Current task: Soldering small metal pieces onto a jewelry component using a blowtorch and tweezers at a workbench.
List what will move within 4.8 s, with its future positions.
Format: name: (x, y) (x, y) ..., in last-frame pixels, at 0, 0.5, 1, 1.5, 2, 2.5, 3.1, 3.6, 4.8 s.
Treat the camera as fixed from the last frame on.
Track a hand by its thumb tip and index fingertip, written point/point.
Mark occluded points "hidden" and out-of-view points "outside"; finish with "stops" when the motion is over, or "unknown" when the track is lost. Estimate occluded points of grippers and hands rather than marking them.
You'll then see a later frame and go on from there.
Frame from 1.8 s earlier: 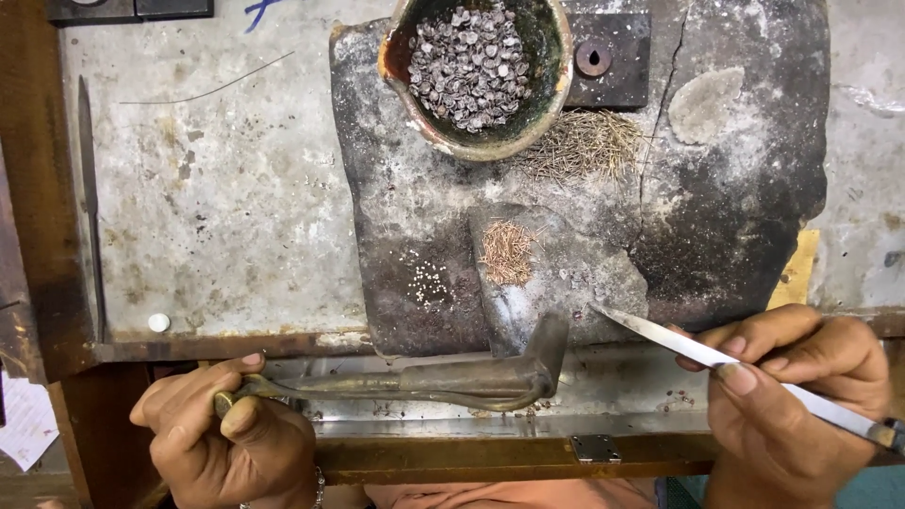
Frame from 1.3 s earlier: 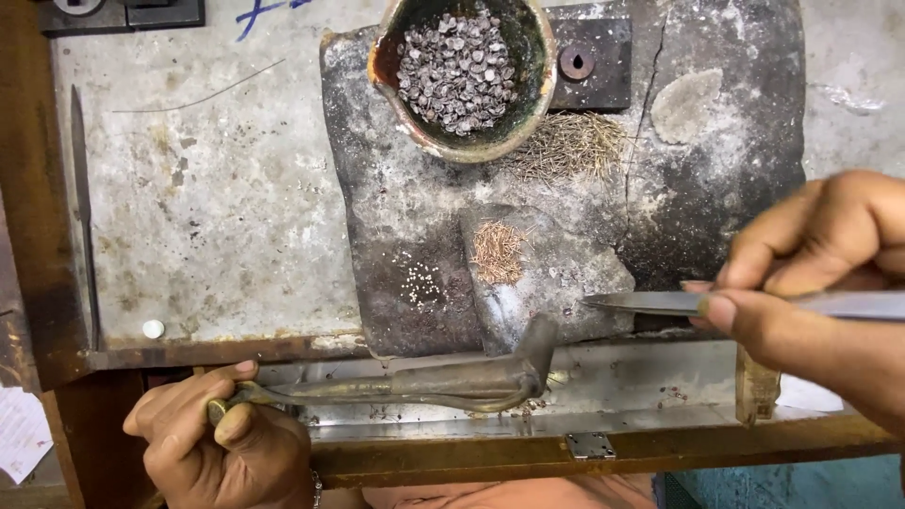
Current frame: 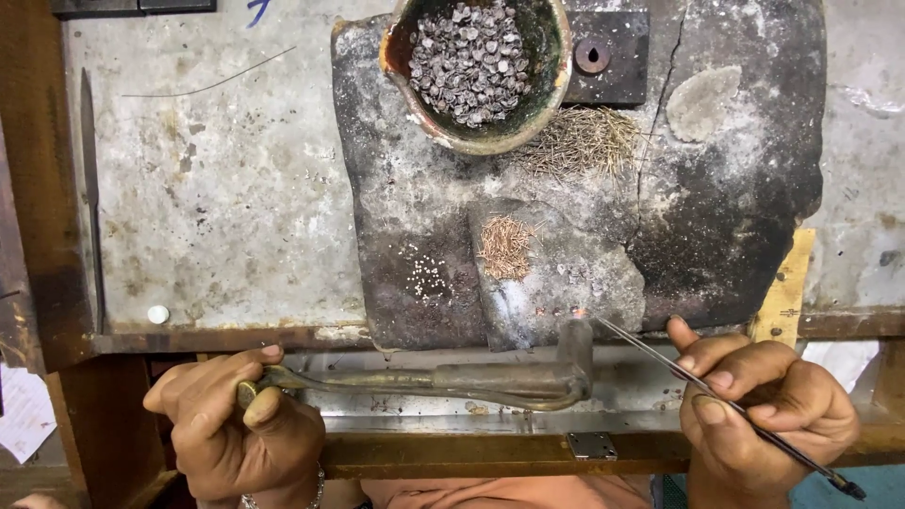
brass blowtorch: (431, 380) (428, 378) (428, 379) (429, 378) (428, 377) (420, 375) (402, 371) (391, 364) (363, 344)
steel tweezers: (727, 404) (719, 407) (718, 410) (718, 410) (718, 411) (716, 411) (723, 408) (714, 403) (792, 218)
left hand: (258, 402)/(249, 379) (255, 399)/(246, 377) (259, 401)/(248, 377) (261, 398)/(250, 372) (260, 399)/(253, 369) (247, 401)/(234, 379) (227, 397)/(214, 380) (217, 394)/(204, 381) (184, 400)/(183, 385)
right hand: (707, 403)/(757, 422) (698, 407)/(743, 421) (696, 406)/(743, 422) (694, 411)/(742, 421) (699, 409)/(742, 421) (697, 411)/(740, 422) (702, 404)/(753, 415) (693, 403)/(742, 416) (743, 200)/(809, 205)

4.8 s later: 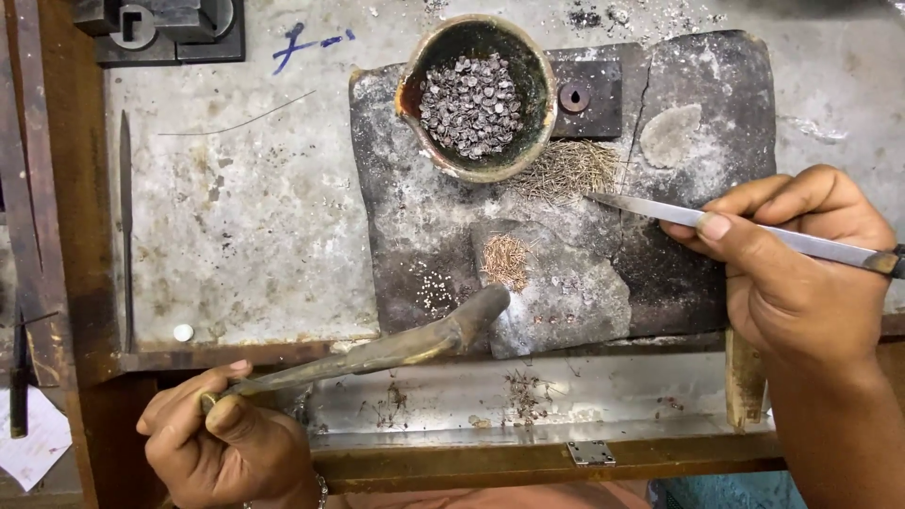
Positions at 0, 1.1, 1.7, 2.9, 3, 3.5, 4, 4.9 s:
brass blowtorch: (375, 355) (382, 352) (384, 352) (384, 355) (385, 354) (386, 351) (380, 356) (427, 364)
steel tweezers: (749, 230) (797, 259) (779, 334) (784, 374) (784, 367) (782, 299) (773, 243) (740, 341)
left hand: (216, 408)/(210, 396) (229, 401)/(219, 389) (232, 399)/(222, 387) (232, 402)/(221, 394) (233, 401)/(223, 394) (235, 399)/(223, 391) (234, 407)/(220, 393) (282, 388)/(275, 374)
right hand: (707, 217)/(762, 219) (784, 258)/(860, 235) (747, 332)/(845, 329) (755, 379)/(801, 400) (757, 382)/(821, 389) (769, 291)/(822, 291) (742, 228)/(806, 219) (749, 347)/(782, 341)

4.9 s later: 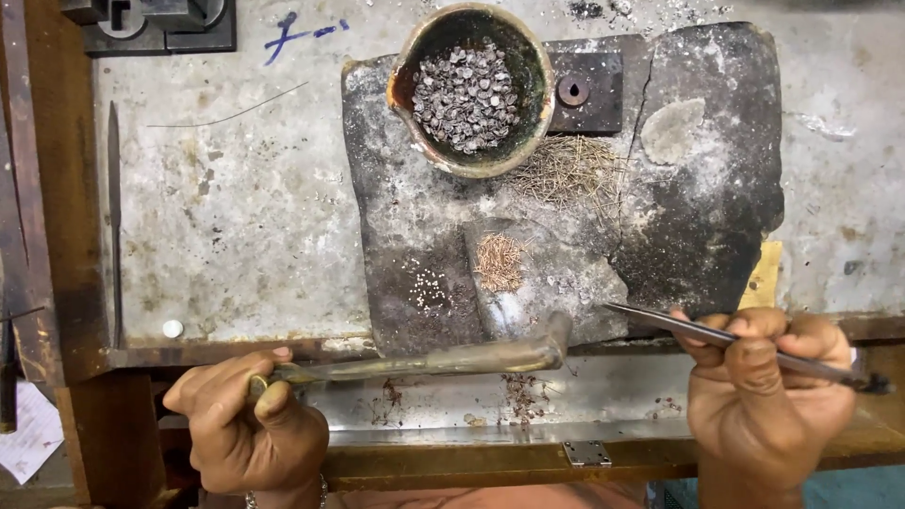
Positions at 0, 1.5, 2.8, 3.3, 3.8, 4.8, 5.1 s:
brass blowtorch: (421, 363) (431, 378) (431, 374) (431, 375) (423, 373) (394, 354) (391, 354)
steel tweezers: (742, 344) (721, 366) (718, 365) (720, 367) (719, 366) (728, 461) (764, 401)
left hand: (271, 387)/(265, 372) (277, 399)/(265, 380) (281, 394)/(264, 377) (282, 398)/(265, 380) (269, 395)/(250, 377) (238, 390)/(229, 379) (239, 396)/(227, 382)
right hand: (752, 350)/(786, 344) (718, 365)/(760, 374) (723, 370)/(760, 373) (722, 372)/(761, 377) (725, 369)/(764, 376) (719, 485)/(762, 457) (762, 373)/(800, 430)

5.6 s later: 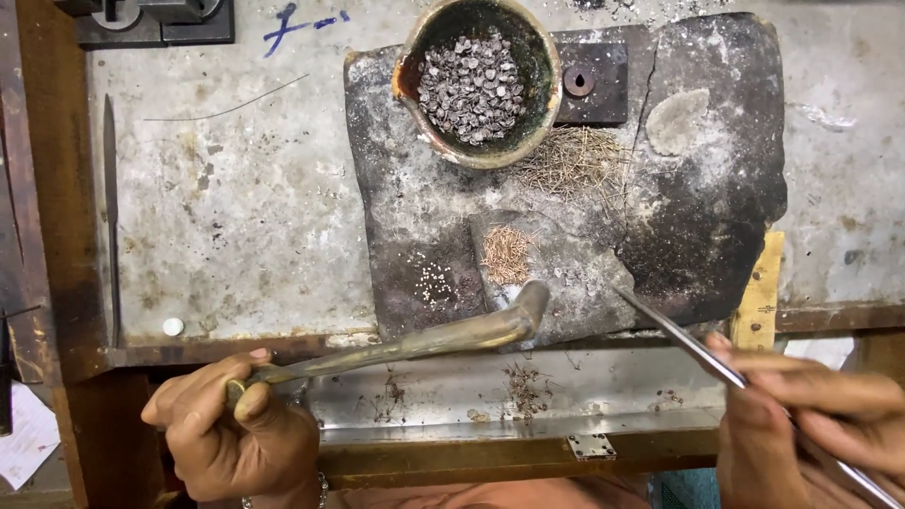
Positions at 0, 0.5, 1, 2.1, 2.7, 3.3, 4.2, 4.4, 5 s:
brass blowtorch: (399, 346) (410, 345) (409, 345) (418, 347) (417, 360) (413, 373) stops
steel tweezers: (752, 387) (722, 393) (723, 393) (692, 386) (697, 367) stops
left hand: (251, 387)/(238, 378) (263, 383)/(246, 372) (260, 384)/(245, 372) (273, 377)/(260, 366) (269, 378)/(255, 368) (262, 385)/(242, 367) (258, 387)/(239, 371) stops
right hand: (799, 413)/(745, 374) (726, 376)/(743, 404) (731, 448)/(761, 447) (698, 399)/(737, 404) (703, 366)/(741, 374) stops

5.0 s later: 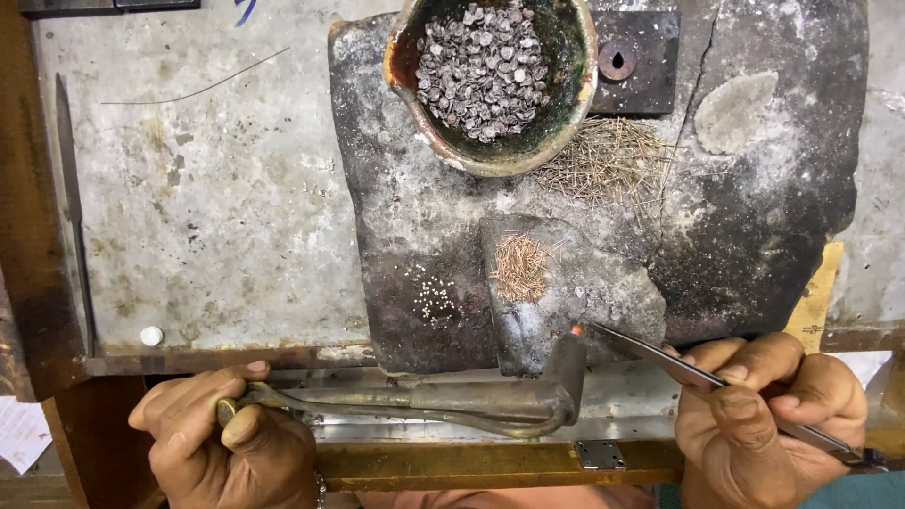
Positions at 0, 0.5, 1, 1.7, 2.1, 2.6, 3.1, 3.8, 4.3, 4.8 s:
brass blowtorch: (416, 402) (399, 392) (379, 374) (374, 361) (377, 363) (385, 359) (392, 370) (404, 391) (403, 397) (398, 407)
steel tweezers: (733, 393) (733, 394) (674, 459) (817, 341) (809, 334) (817, 384) (749, 379) (744, 382) (736, 401) (732, 397)
left hand: (242, 420)/(225, 401) (217, 422)/(203, 405) (204, 411)/(195, 398) (200, 429)/(194, 409) (212, 430)/(198, 403) (217, 425)/(204, 407) (222, 412)/(211, 394) (232, 420)/(220, 395) (229, 421)/(216, 398) (209, 423)/(207, 403)
right hand: (743, 398)/(778, 405) (743, 395)/(779, 405) (627, 435)/(660, 474) (796, 328)/(831, 370) (769, 304)/(846, 352) (795, 347)/(824, 420) (731, 376)/(793, 380) (730, 379)/(795, 382) (723, 395)/(783, 414) (719, 395)/(776, 407)

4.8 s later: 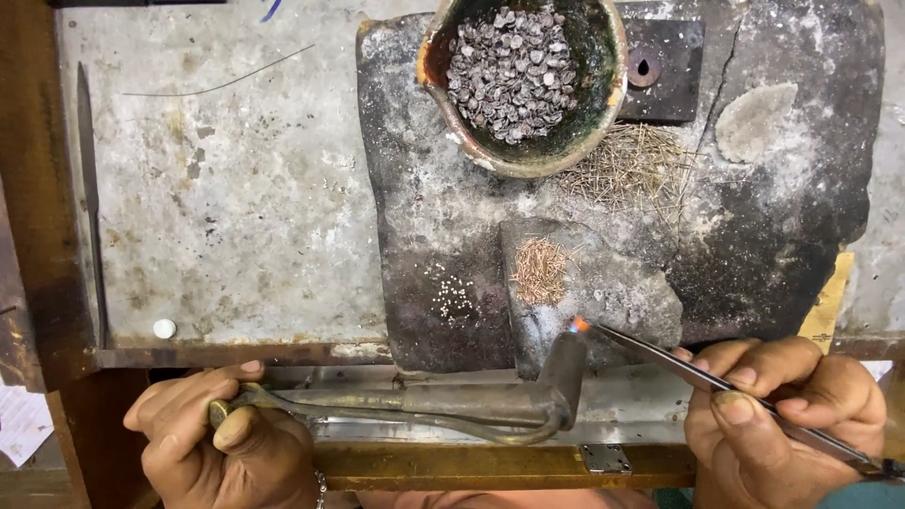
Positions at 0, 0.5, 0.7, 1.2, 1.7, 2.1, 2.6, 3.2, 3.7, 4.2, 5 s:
brass blowtorch: (413, 403) (415, 410) (417, 408) (414, 409) (417, 409) (419, 406) (415, 402) (401, 395) (395, 388) stops
steel tweezers: (744, 400) (744, 399) (742, 398) (739, 398) (737, 398) (738, 396) (739, 398) (740, 395) (738, 424) (694, 429) (745, 430)
left hand: (228, 415)/(223, 395) (233, 423)/(217, 399) (237, 418)/(220, 399) (226, 411)/(231, 394) (232, 416)/(230, 400) (235, 411)/(238, 395) (234, 412)/(216, 398) (222, 417)/(206, 396) (216, 428)/(202, 404) (222, 412)/(205, 393) (222, 417)/(205, 394)
right hand: (730, 398)/(788, 410) (732, 394)/(789, 408) (730, 397)/(785, 409) (734, 399)/(790, 408) (733, 402)/(787, 408) (732, 402)/(787, 408) (733, 401)/(790, 411) (732, 401)/(787, 408) (742, 426)/(807, 452) (702, 450)/(761, 470) (753, 439)/(811, 458)

